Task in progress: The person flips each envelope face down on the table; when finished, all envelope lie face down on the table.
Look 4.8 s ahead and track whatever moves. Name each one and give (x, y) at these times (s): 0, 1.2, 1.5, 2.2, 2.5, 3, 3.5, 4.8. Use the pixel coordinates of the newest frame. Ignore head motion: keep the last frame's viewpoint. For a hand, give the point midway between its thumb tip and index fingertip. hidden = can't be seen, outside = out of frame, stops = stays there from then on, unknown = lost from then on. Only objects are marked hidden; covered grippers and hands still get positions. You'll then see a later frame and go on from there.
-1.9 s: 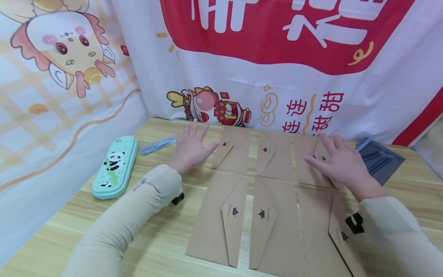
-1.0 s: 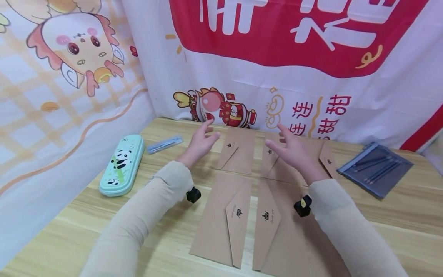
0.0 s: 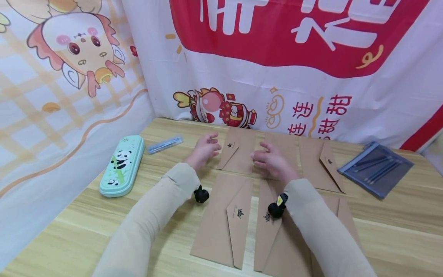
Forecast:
brown envelope with crown logo: (237, 151) (237, 150) (236, 149) (229, 146) (231, 143) (240, 140) (242, 139) (243, 139)
left hand: (216, 141) (220, 147) (217, 147) (213, 141) (218, 136) (235, 132) (241, 133) (242, 132)
right hand: (253, 148) (249, 154) (247, 154) (239, 154) (237, 154) (238, 154) (236, 147) (239, 151)

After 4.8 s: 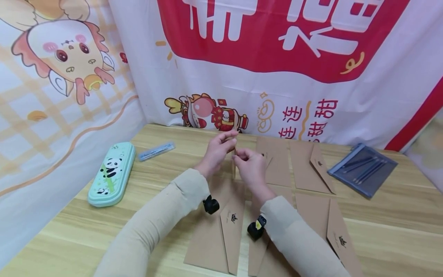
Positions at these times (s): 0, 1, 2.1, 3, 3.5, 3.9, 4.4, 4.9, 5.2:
brown envelope with crown logo: (235, 142) (235, 129) (231, 145) (230, 155) stops
left hand: (233, 136) (214, 145) (210, 156) (209, 161) (217, 151) (243, 150) (254, 161) (254, 167) (254, 166)
right hand: (231, 154) (245, 152) (242, 159) (239, 167) (248, 154) (270, 152) (285, 161) (285, 169) (284, 170)

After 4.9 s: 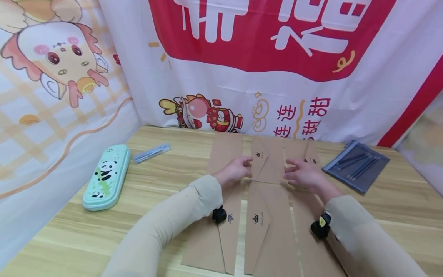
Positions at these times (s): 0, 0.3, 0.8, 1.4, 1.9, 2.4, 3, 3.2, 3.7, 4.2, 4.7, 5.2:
brown envelope with crown logo: (268, 159) (268, 159) (261, 157) (248, 152) (249, 152) (258, 151) (260, 149) (260, 149) (259, 146) (259, 142) (264, 132) (264, 134)
left hand: (249, 166) (249, 165) (245, 160) (234, 155) (241, 147) (255, 146) (259, 146) (259, 146) (261, 145) (256, 149) (246, 153) (248, 156)
right hand: (280, 167) (279, 168) (272, 167) (256, 167) (250, 167) (253, 157) (254, 158) (255, 160) (259, 162) (269, 157) (276, 155) (273, 158)

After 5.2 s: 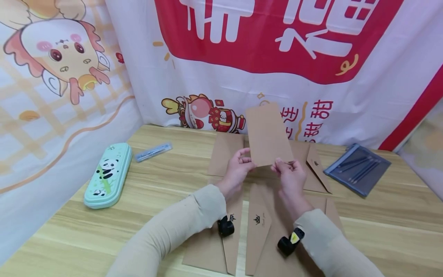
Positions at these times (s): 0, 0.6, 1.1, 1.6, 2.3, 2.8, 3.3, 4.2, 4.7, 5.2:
brown envelope with crown logo: (268, 135) (267, 137) (267, 152) (266, 158) (261, 157) stops
left hand: (250, 156) (247, 154) (247, 164) (246, 169) (242, 169) (255, 163) (283, 166) (296, 177) (293, 177) (290, 176)
right hand: (276, 160) (280, 155) (279, 167) (278, 173) (281, 171) (302, 161) (319, 165) (321, 175) stops

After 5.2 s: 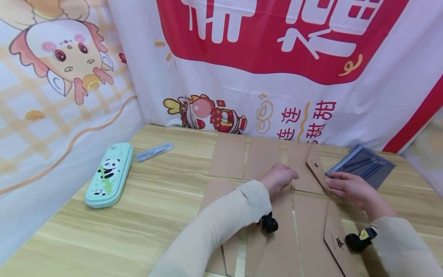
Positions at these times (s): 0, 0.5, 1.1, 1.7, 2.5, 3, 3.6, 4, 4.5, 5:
brown envelope with crown logo: (306, 167) (305, 166) (295, 161) (299, 166) (298, 161) (298, 158) (302, 147) (308, 137) (309, 142) (309, 156)
left hand: (292, 177) (293, 169) (284, 162) (295, 158) (304, 157) (299, 155) (288, 163) (288, 163) (288, 163) (289, 171)
right hand: (323, 177) (320, 176) (305, 175) (300, 175) (298, 165) (303, 167) (320, 160) (330, 162) (328, 165) (325, 173)

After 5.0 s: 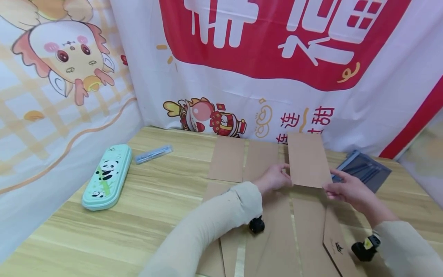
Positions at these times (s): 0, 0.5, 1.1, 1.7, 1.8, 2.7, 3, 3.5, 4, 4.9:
brown envelope with crown logo: (309, 160) (306, 167) stops
brown envelope with crown logo: (219, 245) (219, 245) (219, 245) (219, 245) (219, 245) (219, 245) (219, 245) (219, 245) (219, 245) (202, 223)
left hand: (288, 175) (289, 180) (290, 181) (287, 175) (286, 173) (229, 169) (214, 176) (201, 189) (200, 194) (188, 184)
right hand: (324, 177) (321, 181) (320, 184) (320, 178) (319, 175) (272, 176) (256, 184) (243, 195) (239, 198) (222, 195)

